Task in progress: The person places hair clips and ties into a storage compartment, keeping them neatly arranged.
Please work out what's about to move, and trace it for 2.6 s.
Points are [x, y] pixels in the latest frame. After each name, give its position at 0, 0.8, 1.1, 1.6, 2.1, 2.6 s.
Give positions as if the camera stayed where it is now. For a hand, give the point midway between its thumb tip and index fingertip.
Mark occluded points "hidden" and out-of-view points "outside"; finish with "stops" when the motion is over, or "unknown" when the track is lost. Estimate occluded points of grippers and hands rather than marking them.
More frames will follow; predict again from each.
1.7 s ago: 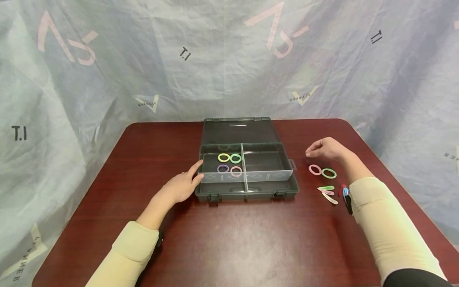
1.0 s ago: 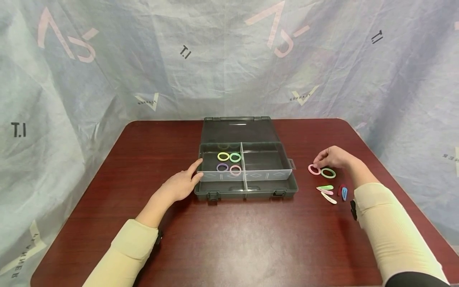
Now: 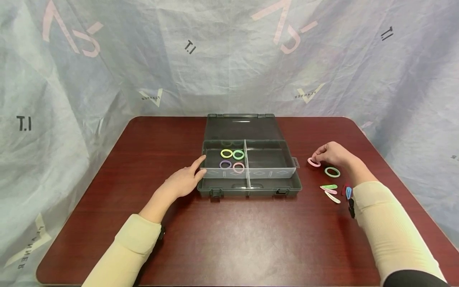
pink hair tie: [314, 162] [300, 149] [292, 145] [274, 141] [262, 139] [248, 138]
right hand: [316, 160] [303, 147] [295, 142] [277, 137] [265, 136] [251, 136]

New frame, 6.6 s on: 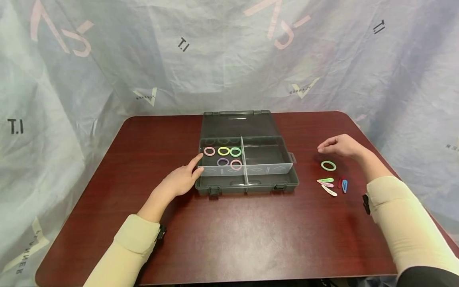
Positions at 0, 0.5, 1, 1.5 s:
light green hair tie: [328, 166] [328, 166] [327, 165] [312, 148]
right hand: [321, 151] [329, 162] [327, 162] [312, 146]

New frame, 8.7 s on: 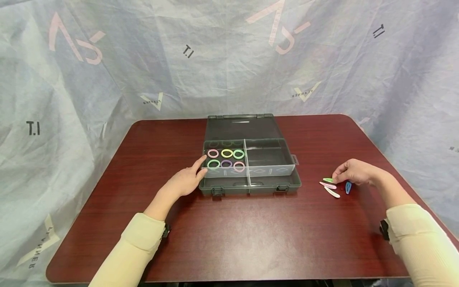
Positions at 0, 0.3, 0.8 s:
green hair clip: [329, 180] [329, 173] [299, 148]
right hand: [337, 182] [336, 175] [307, 150]

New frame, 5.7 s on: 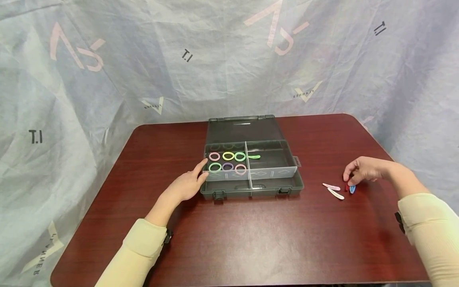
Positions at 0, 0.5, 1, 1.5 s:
red hair clip: [347, 186] [341, 181] [326, 166] [292, 152]
right hand: [352, 184] [348, 182] [333, 166] [299, 153]

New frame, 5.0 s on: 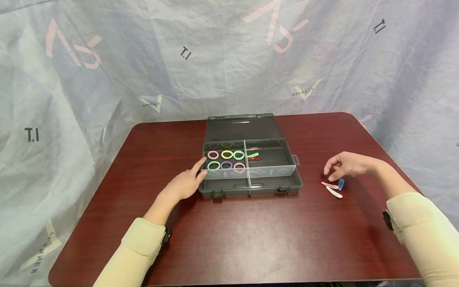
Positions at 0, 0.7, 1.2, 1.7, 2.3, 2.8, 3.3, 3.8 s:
pink hair clip: [331, 185] [330, 185] [329, 186] [319, 164] [284, 149] [265, 156] [255, 162] [254, 163]
right hand: [330, 178] [334, 188] [333, 187] [325, 166] [289, 150] [269, 155] [258, 162] [259, 163]

